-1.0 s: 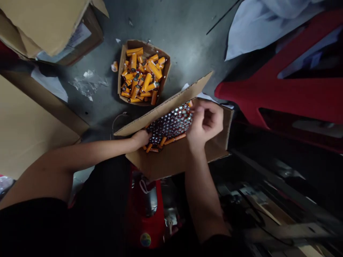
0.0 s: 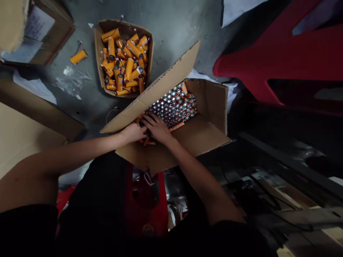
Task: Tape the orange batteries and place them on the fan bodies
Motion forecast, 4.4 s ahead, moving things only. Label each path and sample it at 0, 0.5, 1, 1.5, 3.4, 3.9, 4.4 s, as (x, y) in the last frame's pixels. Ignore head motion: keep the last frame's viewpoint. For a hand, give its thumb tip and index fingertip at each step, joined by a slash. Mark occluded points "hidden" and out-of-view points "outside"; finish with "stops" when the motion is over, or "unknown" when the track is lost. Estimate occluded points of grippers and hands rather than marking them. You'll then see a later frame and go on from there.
handful of orange batteries: hidden hidden (147, 136) (130, 66) hidden hidden hidden
left hand: (142, 134)/(143, 136) (140, 133)/(142, 135) (140, 137)/(143, 140) (135, 70)/(136, 68) unknown
right hand: (149, 128)/(141, 119) (154, 121)/(150, 117) (154, 143)/(152, 139) (137, 138)/(132, 129) unknown

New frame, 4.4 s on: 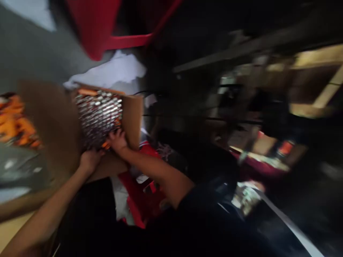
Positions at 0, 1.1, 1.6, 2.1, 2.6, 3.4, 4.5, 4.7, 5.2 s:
handful of orange batteries: hidden (109, 156) (106, 155) (105, 156) (102, 155) (103, 157) (39, 154) hidden hidden
handful of orange batteries: hidden (116, 150) (112, 153) (111, 154) (113, 149) (119, 155) (9, 166) (33, 149) hidden

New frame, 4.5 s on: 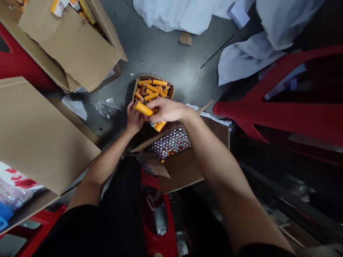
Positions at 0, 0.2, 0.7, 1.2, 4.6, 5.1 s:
handful of orange batteries: (150, 114) (143, 108) hidden hidden hidden hidden
left hand: (140, 107)/(141, 99) (129, 102)/(133, 92) (134, 98)/(134, 92) (145, 133)/(147, 131) unknown
right hand: (149, 122)/(148, 121) (145, 113)/(142, 109) (161, 93)/(157, 85) (175, 122)/(175, 121) outside unknown

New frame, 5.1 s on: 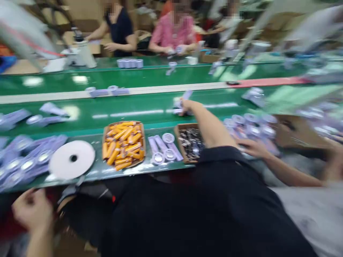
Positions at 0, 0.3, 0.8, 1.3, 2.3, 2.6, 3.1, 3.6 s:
white tape roll: (72, 159) (72, 159) (51, 182) (8, 231) (38, 201) (95, 180) (104, 170) (105, 171)
bunch of lavender fan bodies: (157, 116) (136, 122) (94, 132) (80, 152) stops
orange battery: hidden hidden hidden hidden (135, 149) (135, 149) (122, 156) (127, 153)

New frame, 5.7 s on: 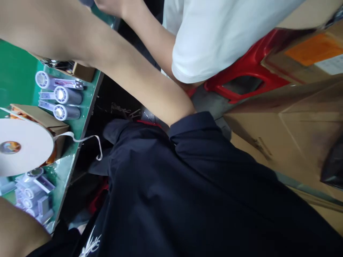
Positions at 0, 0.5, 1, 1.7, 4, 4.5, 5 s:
orange battery: hidden hidden (93, 106) (24, 94) (30, 109) stops
lavender fan body: hidden hidden hidden (21, 138) (25, 115) stops

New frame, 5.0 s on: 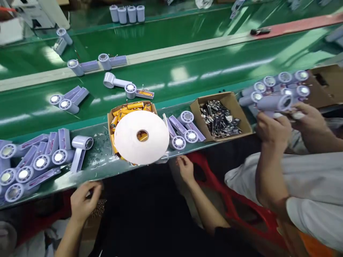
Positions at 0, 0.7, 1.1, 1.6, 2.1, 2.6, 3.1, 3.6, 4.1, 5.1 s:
white tape roll: (141, 136) (89, 141) (89, 137) (91, 138) (103, 142) (105, 145) (115, 152) (112, 129) stops
orange battery: hidden hidden hidden (131, 128) (136, 112) (126, 120) (160, 98) (138, 141) (133, 150) (133, 154)
left hand: (100, 182)/(102, 188) (103, 157)/(87, 140) (96, 154)/(88, 136) (95, 156)/(89, 137) (98, 164)/(99, 142) (99, 162)/(106, 146) (106, 165)/(116, 152) (126, 137)/(131, 134) (126, 161)/(128, 160) (141, 154)/(137, 155)
right hand: (166, 157)/(166, 154) (139, 118)/(134, 119) (137, 98)/(129, 97) (133, 132)/(124, 124) (125, 119)/(144, 112) (120, 123)/(125, 112) (150, 100)/(149, 92) (138, 158)/(128, 141) (132, 160)/(127, 149) (131, 169)/(131, 159)

